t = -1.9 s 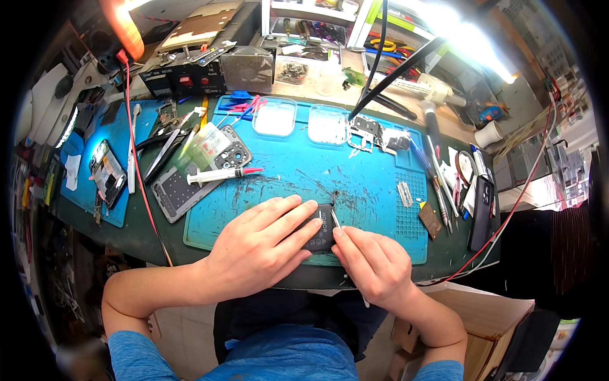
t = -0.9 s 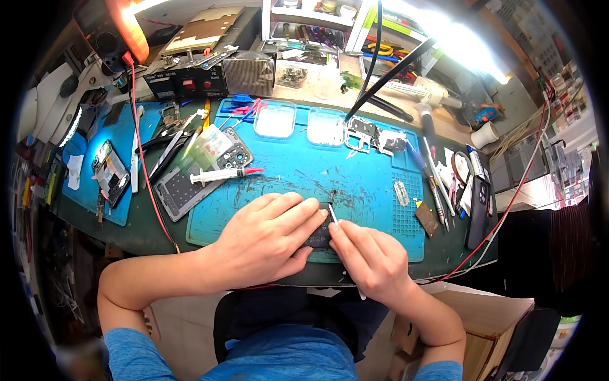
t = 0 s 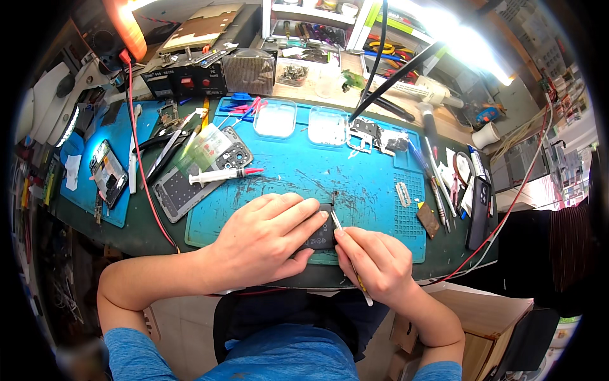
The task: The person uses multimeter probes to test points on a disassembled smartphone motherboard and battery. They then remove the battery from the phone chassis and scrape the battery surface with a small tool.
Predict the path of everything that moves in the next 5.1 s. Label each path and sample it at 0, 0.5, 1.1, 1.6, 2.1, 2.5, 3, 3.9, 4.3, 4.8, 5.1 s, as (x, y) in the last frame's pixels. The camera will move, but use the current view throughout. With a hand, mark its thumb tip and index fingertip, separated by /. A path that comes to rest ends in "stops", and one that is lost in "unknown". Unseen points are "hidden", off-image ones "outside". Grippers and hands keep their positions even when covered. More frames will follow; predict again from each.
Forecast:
black phone battery: (321, 233) (321, 233) (320, 234) (319, 235) (321, 235) (322, 234) (323, 234) (321, 234) (308, 227) (335, 269) (331, 301)
metal tweezers with yellow band: (351, 259) (351, 259) (348, 257) (347, 258) (351, 258) (352, 257) (352, 246) (353, 254) (397, 233) (380, 276) (381, 291)
right hand: (342, 244)/(343, 232) (343, 244)/(342, 232) (337, 246)/(340, 229) (338, 247)/(339, 231) (343, 244)/(343, 232) (344, 243)/(343, 231) (343, 236)/(341, 222) (348, 240)/(345, 227) (383, 221)/(390, 202) (351, 268)/(345, 246) (340, 295)/(335, 277)

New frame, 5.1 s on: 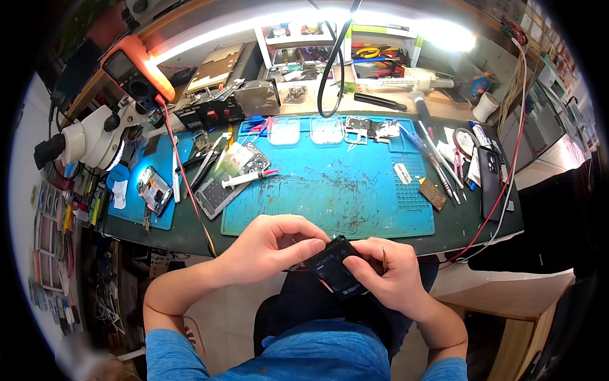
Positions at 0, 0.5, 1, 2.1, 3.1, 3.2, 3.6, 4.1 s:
black phone battery: (339, 269) (332, 278) (311, 224) (321, 220) stops
metal tweezers with yellow band: (384, 257) (374, 260) (411, 252) (360, 253) (353, 252) (362, 253) (348, 254) (377, 239)
left hand: (319, 245)/(326, 243) (314, 255)/(320, 257) (307, 216)/(314, 198) (313, 251)/(327, 227) stops
right hand: (346, 262)/(341, 247) (343, 266)/(336, 253) (408, 222)/(386, 228) (353, 257)/(353, 244) (345, 256)/(347, 242) (348, 254)/(350, 239) (343, 252)/(346, 240) (367, 238)/(368, 226)

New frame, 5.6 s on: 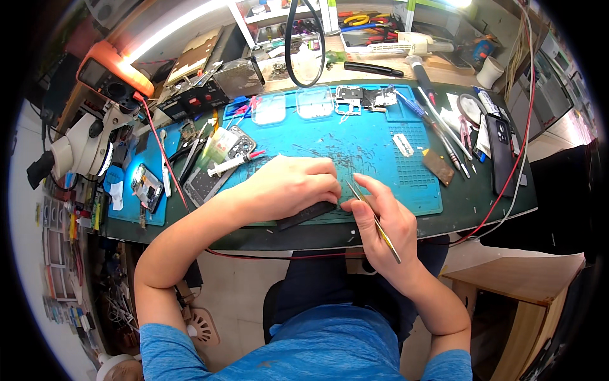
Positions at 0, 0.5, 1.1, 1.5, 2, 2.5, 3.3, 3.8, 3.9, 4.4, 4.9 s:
black phone battery: (306, 214) (304, 197) (297, 195) (295, 205) (298, 202) stops
metal tweezers with yellow band: (375, 220) (375, 149) stops
left hand: (327, 199)/(332, 191) (308, 216)/(304, 168) (309, 216)/(304, 183) (317, 200)/(321, 188) (319, 195)/(322, 187) (316, 190)/(321, 185) (317, 193)/(318, 189) (318, 191)/(319, 185) (318, 191)/(318, 186) (318, 201)/(312, 189) (320, 203)/(306, 195)
right hand: (352, 203)/(358, 180) (388, 184)/(378, 162) (330, 205)/(338, 201) (332, 197)/(340, 196) (335, 188)/(343, 190) (336, 181)/(339, 182) (332, 181)/(326, 163) (333, 177)/(327, 163) (332, 176)/(327, 158) (326, 188)/(320, 165) (326, 186)/(318, 161)

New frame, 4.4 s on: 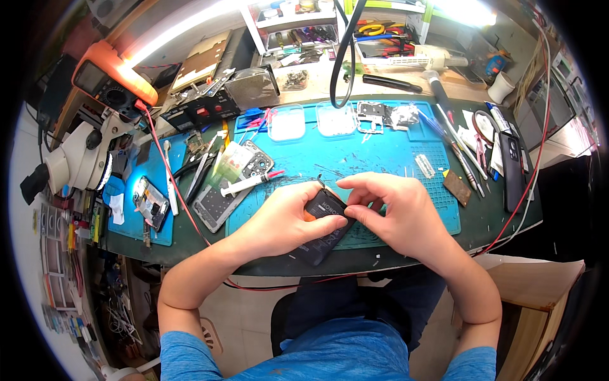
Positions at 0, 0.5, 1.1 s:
left hand: (342, 224)/(333, 210) (343, 226)/(326, 216) (346, 226)/(338, 221)

